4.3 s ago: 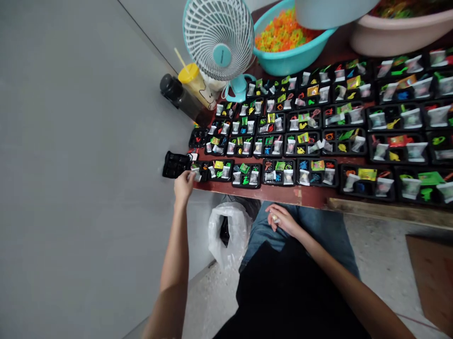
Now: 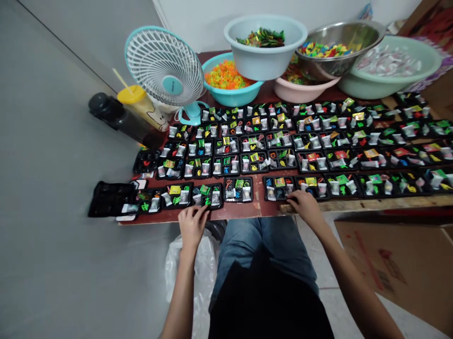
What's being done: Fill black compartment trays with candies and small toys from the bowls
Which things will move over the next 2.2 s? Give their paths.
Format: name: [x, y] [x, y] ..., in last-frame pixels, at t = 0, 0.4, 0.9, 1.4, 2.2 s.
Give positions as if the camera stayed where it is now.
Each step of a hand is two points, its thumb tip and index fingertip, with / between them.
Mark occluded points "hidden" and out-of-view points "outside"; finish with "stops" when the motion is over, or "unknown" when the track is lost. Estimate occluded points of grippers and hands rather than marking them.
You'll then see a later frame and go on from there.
black tray with green toys: [207, 196] [207, 196] [207, 196] [208, 197] [238, 192]
black tray with green packet and blue toy: [239, 190] [239, 190] [239, 190] [239, 189] [269, 187]
black tray with gold packet and blue toy: [280, 187] [298, 187] [319, 187] stops
black tray with yellow packet: [312, 186] [331, 185] [351, 183] stops
black tray with green packet: [343, 186] [365, 184] [384, 182] stops
black tray with green packet: [375, 185] [399, 182] [417, 180] [419, 181] [423, 182]
filled black tray: [406, 182] [430, 179] [449, 178] stops
filled black tray: [436, 179] outside outside hidden hidden
left hand: [208, 212]/[207, 205] [205, 214]/[203, 207] [197, 215]/[194, 210] [199, 215]/[199, 208] [233, 209]/[236, 201]
right hand: [289, 200]/[288, 199] [311, 199]/[309, 197] [330, 198]/[330, 196] [249, 208]/[244, 202] [279, 198]/[278, 197]

